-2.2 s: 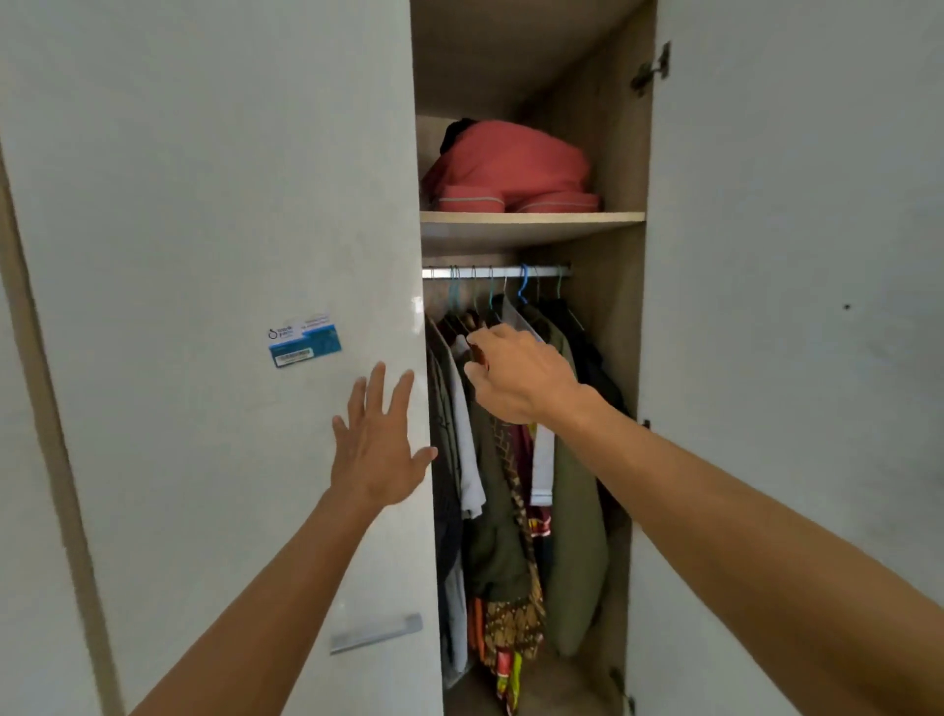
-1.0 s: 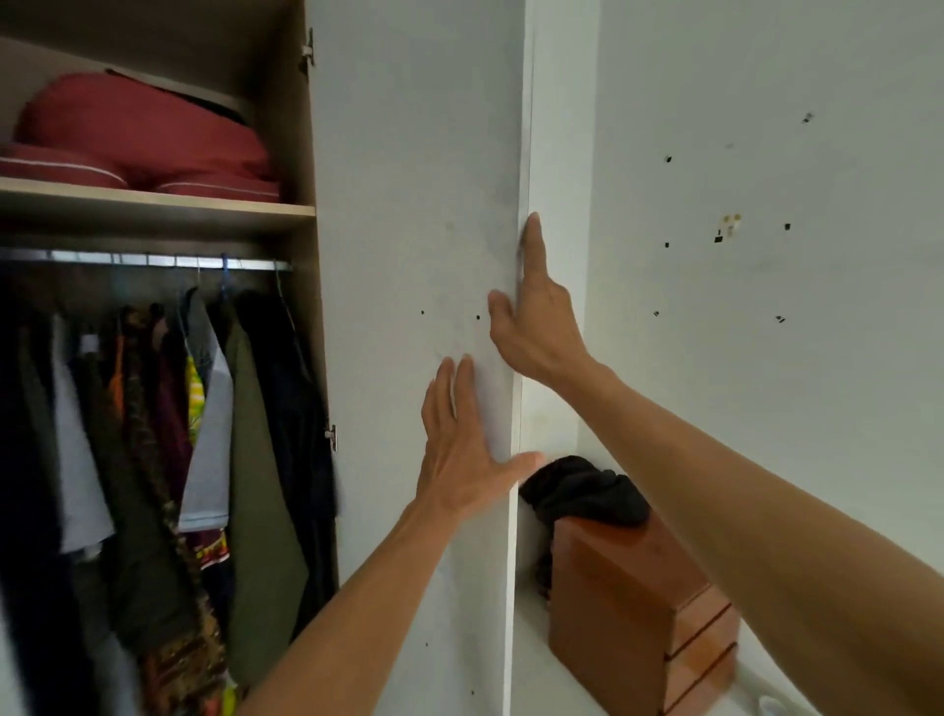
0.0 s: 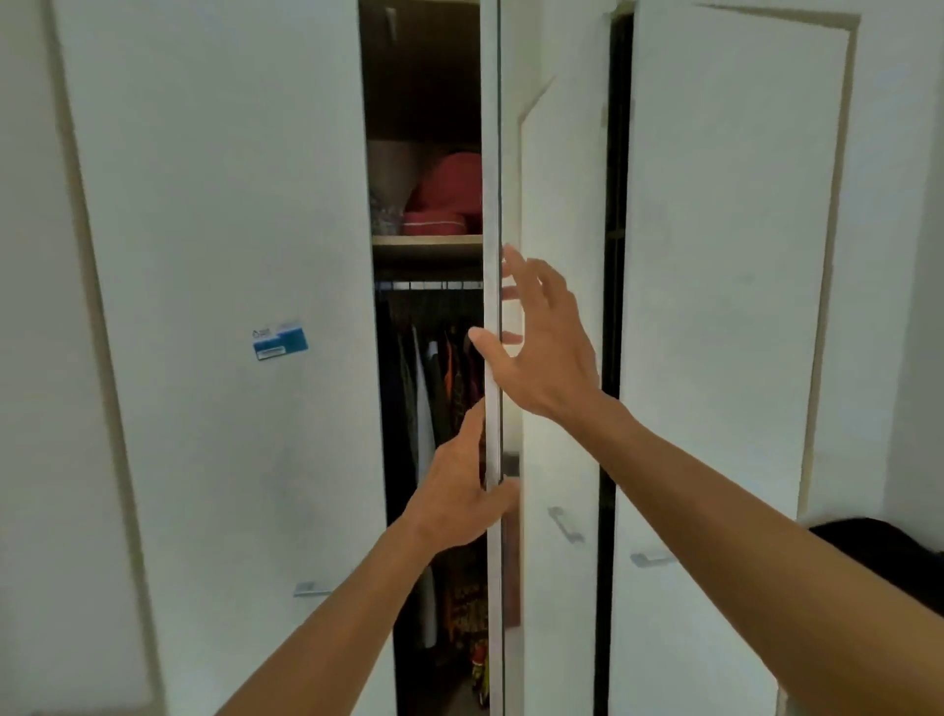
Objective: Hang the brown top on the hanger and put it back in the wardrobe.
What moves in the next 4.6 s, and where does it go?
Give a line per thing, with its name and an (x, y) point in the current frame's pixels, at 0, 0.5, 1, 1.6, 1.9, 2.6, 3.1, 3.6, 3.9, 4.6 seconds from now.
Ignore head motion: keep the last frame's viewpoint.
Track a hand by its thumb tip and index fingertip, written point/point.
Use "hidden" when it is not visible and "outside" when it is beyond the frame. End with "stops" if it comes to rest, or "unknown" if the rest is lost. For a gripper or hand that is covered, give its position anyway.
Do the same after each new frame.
mirrored wardrobe door: (543, 354) (505, 338) (500, 324) (500, 332) (498, 342) stops
white wardrobe door with handle: (723, 354) (723, 354) (723, 354) (723, 354) (723, 354) (723, 354) (714, 351) (717, 370) (740, 405) (874, 372)
left hand: (524, 479)/(507, 397) (425, 438)/(396, 361) (406, 416)/(379, 333) (402, 414)/(379, 333) (391, 401)/(380, 334) (579, 449)/(565, 408) (633, 418)/(624, 403) (653, 427)/(642, 420) (698, 445)/(686, 434) (896, 479)/(880, 416)
right hand: (472, 325)/(509, 243) (413, 316)/(408, 265) (400, 300)/(407, 254) (398, 299)/(406, 256) (407, 316)/(410, 285) (602, 370)/(600, 348) (628, 343)/(622, 319) (638, 341)/(644, 325) (687, 337)/(695, 314) (929, 326)/(918, 264)

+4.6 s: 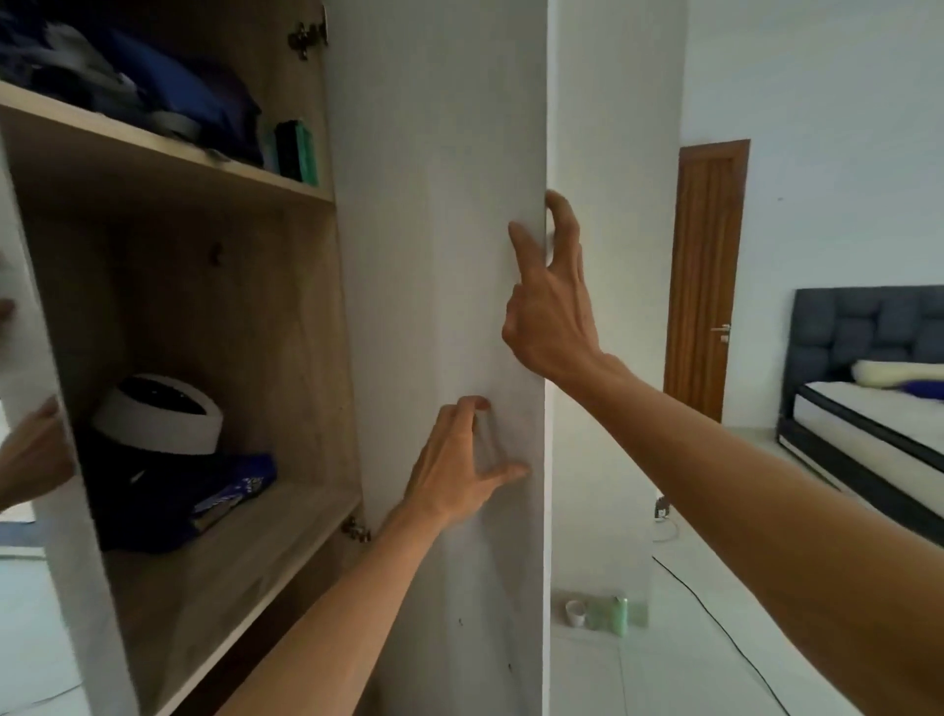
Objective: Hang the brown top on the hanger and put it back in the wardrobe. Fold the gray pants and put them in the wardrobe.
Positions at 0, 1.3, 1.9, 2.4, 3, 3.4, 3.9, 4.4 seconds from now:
white wardrobe door with handle: (447, 354) (460, 296) (458, 298) (489, 312) (489, 312) hidden hidden hidden
left hand: (534, 469)/(489, 403) (521, 397)/(510, 325) (514, 397)/(507, 332) (505, 372)/(486, 330) (324, 560)/(256, 504) unknown
right hand: (528, 300)/(513, 229) (555, 301)/(578, 257) (554, 310)/(571, 272) (511, 315)/(509, 281) (347, 466)/(322, 439) unknown

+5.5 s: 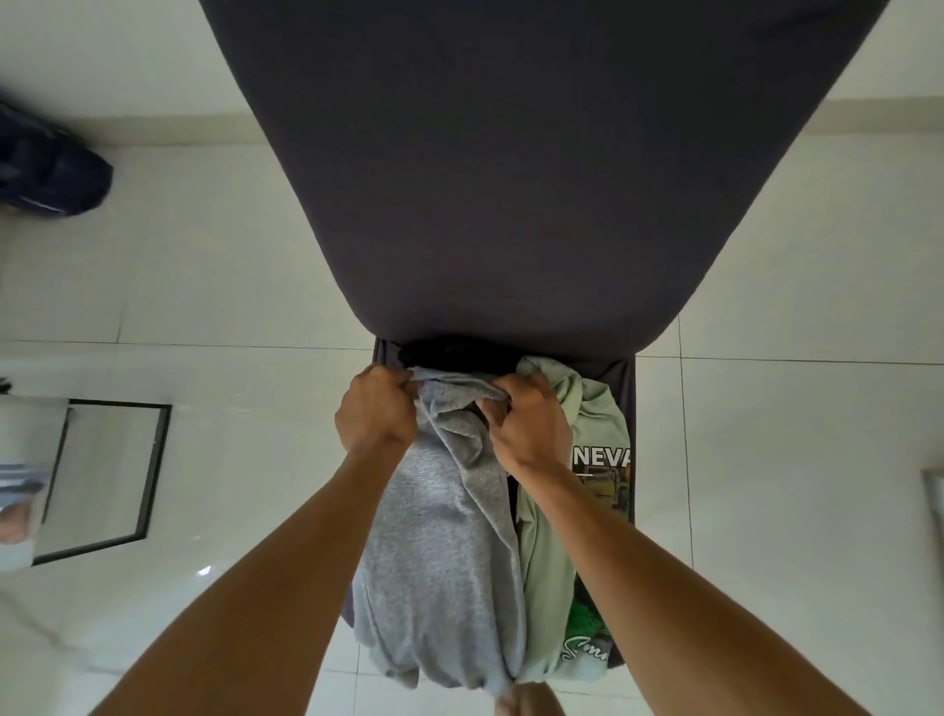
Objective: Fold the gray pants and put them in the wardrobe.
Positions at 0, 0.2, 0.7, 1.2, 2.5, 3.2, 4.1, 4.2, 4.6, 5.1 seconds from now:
gray sweatpants: (440, 539) (437, 552) outside hidden hidden hidden hidden hidden hidden hidden
left hand: (405, 379)/(405, 381) (388, 392)/(390, 399) outside unknown
right hand: (482, 393)/(490, 388) (471, 401)/(486, 405) outside unknown

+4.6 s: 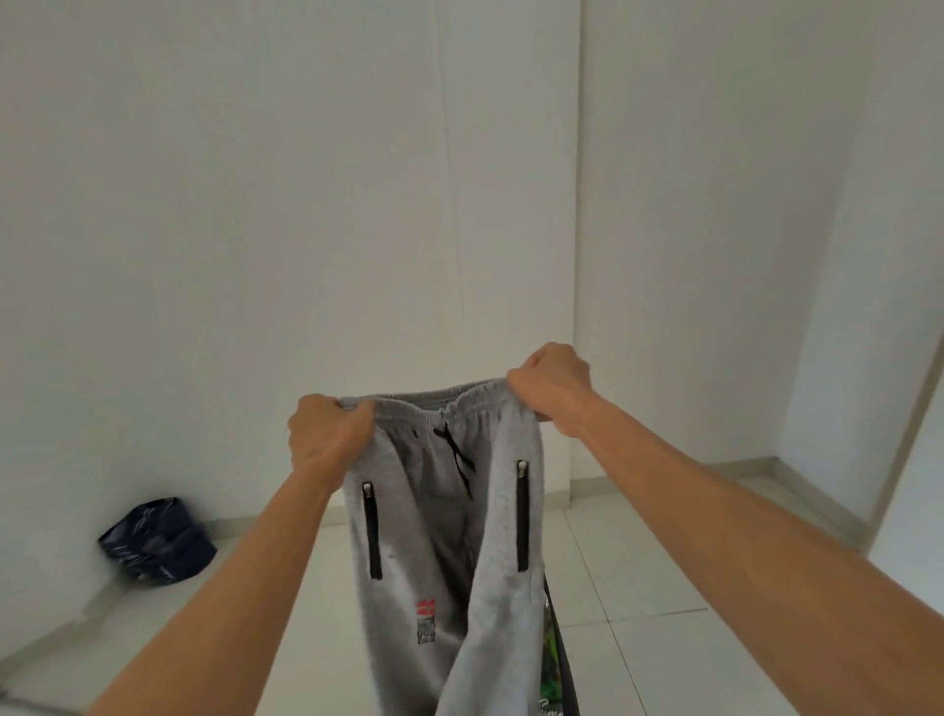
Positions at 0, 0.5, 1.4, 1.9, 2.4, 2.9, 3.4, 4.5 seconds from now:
gray sweatpants: (450, 568) (466, 566) (442, 556) (430, 562) (420, 580) (420, 654) outside (474, 635)
left hand: (362, 410)/(353, 428) (452, 384)/(458, 411) (399, 400)/(391, 398) (386, 390)/(379, 397) (369, 440)/(377, 463) (364, 544)/(375, 542) (396, 681)/(403, 673) (439, 558)/(441, 562)
right hand: (526, 385)/(525, 381) (455, 392)/(451, 395) (474, 389)/(473, 363) (463, 376)/(457, 367) (470, 437)/(477, 445) (472, 545)/(471, 536) (509, 646)/(507, 624) (494, 560)/(493, 551)

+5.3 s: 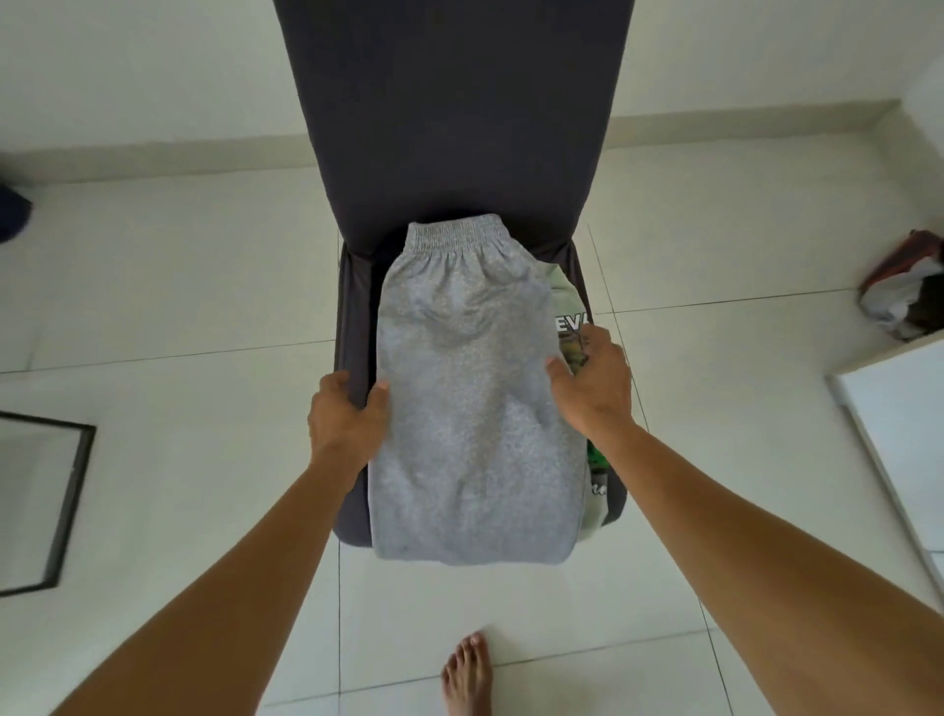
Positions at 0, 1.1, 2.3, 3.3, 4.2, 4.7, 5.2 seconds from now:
gray sweatpants: (475, 428) (475, 458) (470, 626) outside outside (537, 640) (481, 403)
left hand: (383, 377)/(346, 374) (430, 558)/(413, 542) outside outside unknown
right hand: (552, 356)/(576, 333) (513, 559)/(537, 551) outside outside unknown

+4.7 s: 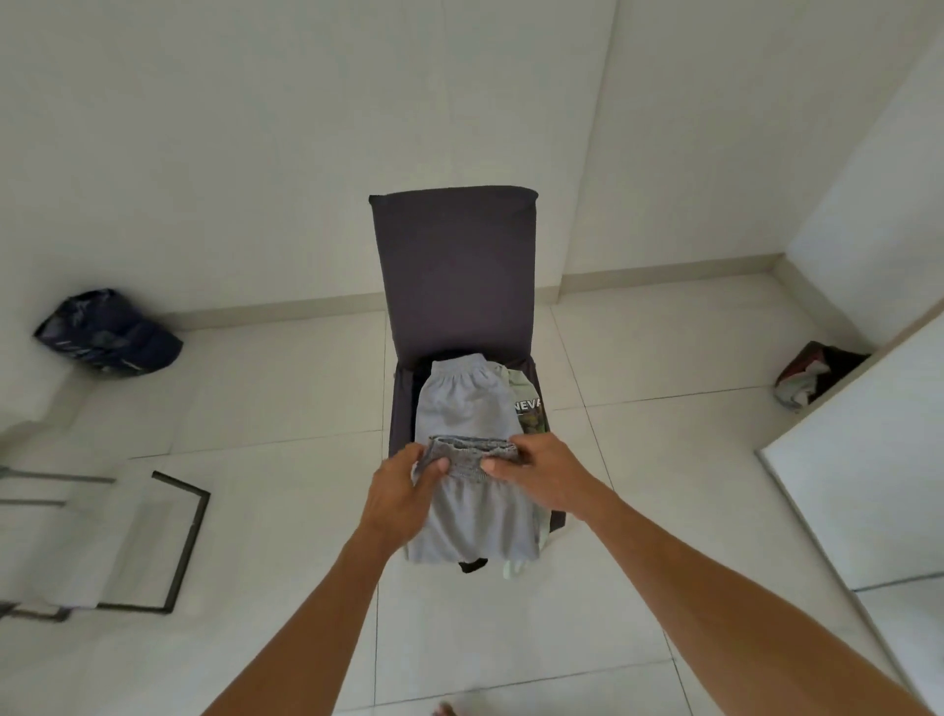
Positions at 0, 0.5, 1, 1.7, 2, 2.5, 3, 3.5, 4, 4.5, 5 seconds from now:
gray sweatpants: (472, 472) (469, 439) (471, 459) (469, 446) (469, 446) (469, 446) (469, 446) (470, 452) (464, 408) (470, 394) (469, 405)
left hand: (443, 459)/(437, 468) (444, 371)/(432, 370) (440, 365)/(435, 366) (441, 408)/(443, 405) (451, 454)/(441, 434) (462, 505)/(458, 482) (429, 531)/(396, 532) (426, 531)/(417, 540) (428, 437)/(418, 424) (421, 342)/(417, 353) (419, 348)/(415, 360)
right hand: (484, 463)/(504, 476) (471, 363)/(482, 366) (471, 356)/(479, 361) (471, 395)/(471, 389) (477, 454)/(483, 430) (476, 512)/(474, 485) (513, 521)/(537, 504) (513, 520)/(526, 528) (503, 428)/(509, 410) (503, 340)/(506, 345) (504, 344)/(510, 353)

